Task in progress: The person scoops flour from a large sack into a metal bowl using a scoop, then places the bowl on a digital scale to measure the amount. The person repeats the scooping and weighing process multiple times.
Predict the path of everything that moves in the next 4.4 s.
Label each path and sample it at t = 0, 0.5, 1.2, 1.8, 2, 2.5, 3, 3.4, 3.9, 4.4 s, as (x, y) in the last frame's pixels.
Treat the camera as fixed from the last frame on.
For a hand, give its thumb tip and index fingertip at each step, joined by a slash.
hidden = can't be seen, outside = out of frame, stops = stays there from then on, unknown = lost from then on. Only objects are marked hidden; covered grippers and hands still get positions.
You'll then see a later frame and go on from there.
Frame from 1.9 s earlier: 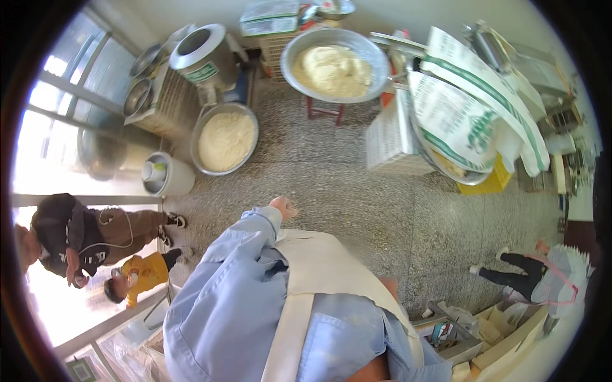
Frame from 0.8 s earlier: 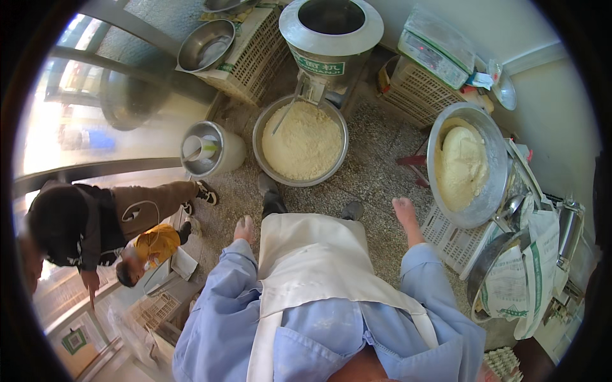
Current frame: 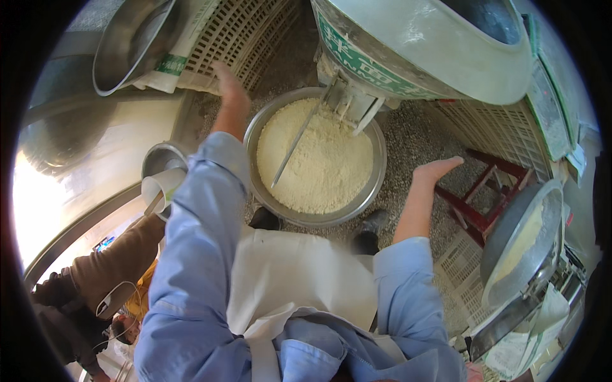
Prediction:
mixer's metal outlet lever: (302, 132) (302, 132) (299, 140) (299, 144) (299, 144) (299, 144) (299, 144) (300, 146) (325, 98) (331, 103)
left hand: (225, 64)/(235, 68) (292, 90)/(276, 84) (295, 153)/(289, 154) (314, 177)/(306, 165) (347, 146)/(347, 130) (363, 112)/(368, 102) (342, 134)/(334, 127) (303, 172)/(298, 169) (336, 122)/(296, 104) (289, 148)/(266, 122)
right hand: (457, 155)/(448, 154) (414, 123)/(413, 124) (377, 197)/(383, 192) (382, 228)/(387, 219) (392, 241)/(395, 234) (388, 242)/(390, 236) (385, 244)/(387, 239) (373, 249)/(376, 242) (371, 254)/(373, 247) (354, 269)/(357, 265)

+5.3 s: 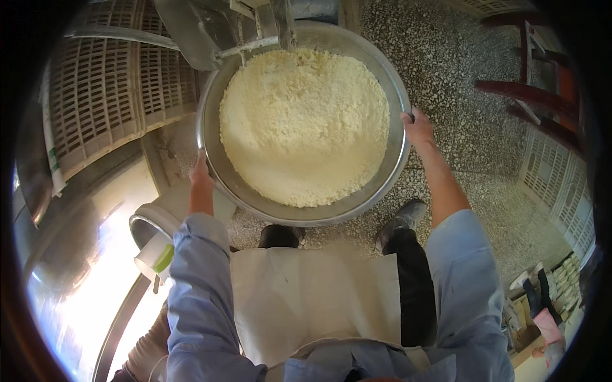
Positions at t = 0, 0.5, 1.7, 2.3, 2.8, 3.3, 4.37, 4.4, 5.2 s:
large metal basin of flour mixture: (304, 126) (372, 234) (518, 266) (581, 209) hidden hidden hidden hidden hidden
left hand: (204, 150)/(208, 152) (220, 228)/(231, 228) (536, 99)/(523, 104) (580, 112)/(575, 115) unknown
right hand: (403, 114)/(411, 112) (480, 254)/(479, 262) (454, 341)/(444, 336) (546, 279)/(539, 277) (583, 233)/(577, 233) unknown

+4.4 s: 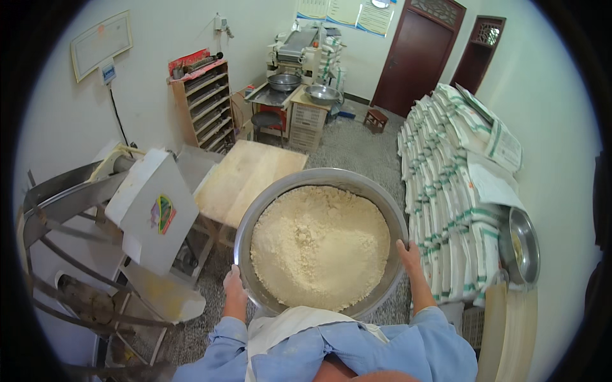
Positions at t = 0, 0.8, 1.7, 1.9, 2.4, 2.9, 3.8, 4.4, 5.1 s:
large metal basin of flour mixture: (321, 245) (274, 184) (277, 169) (392, 247) stops
left hand: (232, 266)/(239, 268) (220, 239)/(224, 241) (248, 253)/(245, 266) (277, 293)/(278, 306) (360, 341)/(367, 344) (362, 357)/(367, 353) (401, 293)/(395, 293) (485, 271)/(481, 274) (497, 239)/(504, 232)
right hand: (399, 245)/(405, 251) (314, 166)/(319, 169) (326, 167)/(329, 163) (306, 182)/(301, 178) (273, 290)/(264, 293) (275, 372)/(271, 379) outside (457, 379)/(460, 379) (495, 335)/(486, 343)

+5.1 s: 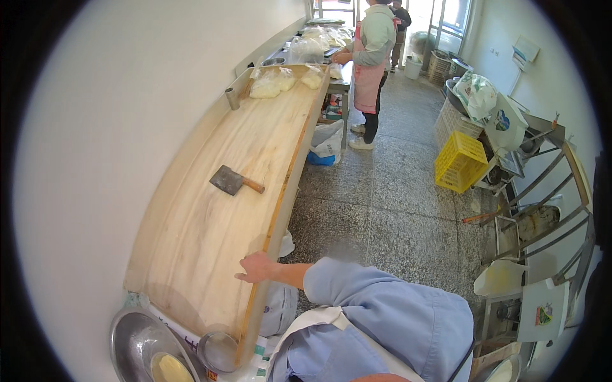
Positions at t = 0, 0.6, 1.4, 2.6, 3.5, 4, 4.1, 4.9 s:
large empty steel basin: (151, 351) (151, 351) (151, 351) (151, 351) (154, 356) (140, 356) (127, 334) (423, 144)
small metal bowl of yellow flour: (171, 369) (171, 369) (160, 259) (179, 265) stops
left hand: outside outside (164, 292)/(167, 289) (188, 335)/(181, 340) (216, 381)/(214, 381) outside outside (367, 178)/(366, 174)
right hand: (239, 277)/(249, 269) (240, 275)/(250, 267) (238, 274)/(249, 269) (240, 272)/(251, 267) (204, 295)/(202, 285) (174, 330)/(180, 326) (180, 322)/(182, 320) (442, 210)/(441, 206)

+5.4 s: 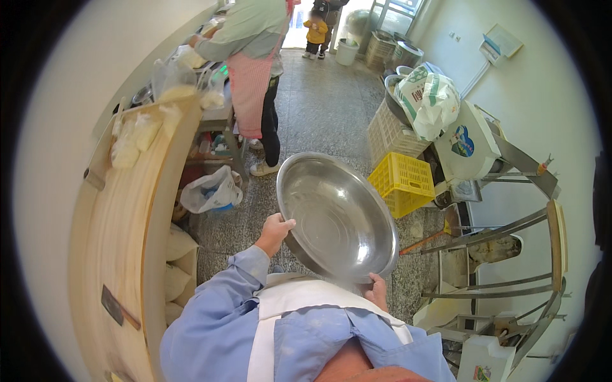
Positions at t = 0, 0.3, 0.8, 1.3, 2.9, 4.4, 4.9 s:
large empty steel basin: (337, 219) (355, 162) (350, 96) (343, 63) (365, 57) (365, 78) (368, 75)
left hand: (293, 222)/(294, 220) (320, 157)/(319, 159) (325, 88)/(323, 89) (322, 57)/(321, 57) (362, 58)/(361, 59) (349, 75)/(347, 77) (344, 66)/(341, 67)
right hand: (366, 276)/(365, 271) (375, 222)/(372, 220) (376, 135)/(372, 137) (365, 90)/(362, 92) (384, 74)/(386, 75) (363, 69)/(363, 66) (356, 59)/(354, 60)

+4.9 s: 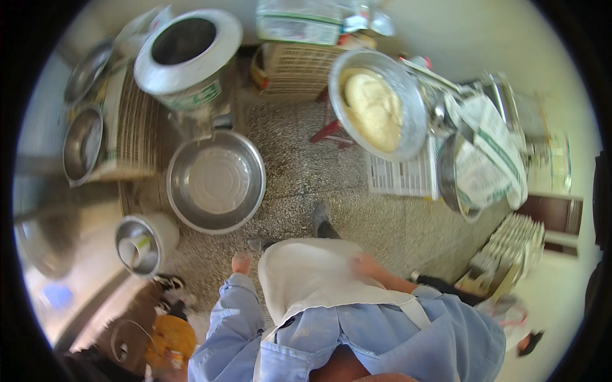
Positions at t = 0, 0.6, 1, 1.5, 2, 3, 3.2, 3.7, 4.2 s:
empty white sack with green stripe: (497, 143) (497, 143) (497, 143) (492, 156) (521, 176) (528, 229) stops
left hand: (249, 254)/(246, 256) (351, 225)/(345, 222) (480, 195)/(474, 192) (502, 177)/(501, 179) (549, 191)/(547, 183) (544, 222)/(544, 223) (541, 218)/(541, 218) (532, 209)/(529, 212) (527, 225)/(522, 224)
right hand: (349, 262)/(354, 264) (396, 286)/(393, 287) (429, 260)/(425, 262) (452, 273)/(449, 273) (474, 268)/(472, 270) (502, 265)/(501, 266) (516, 261)/(517, 265) (528, 249)/(528, 249) (527, 232)/(528, 229)

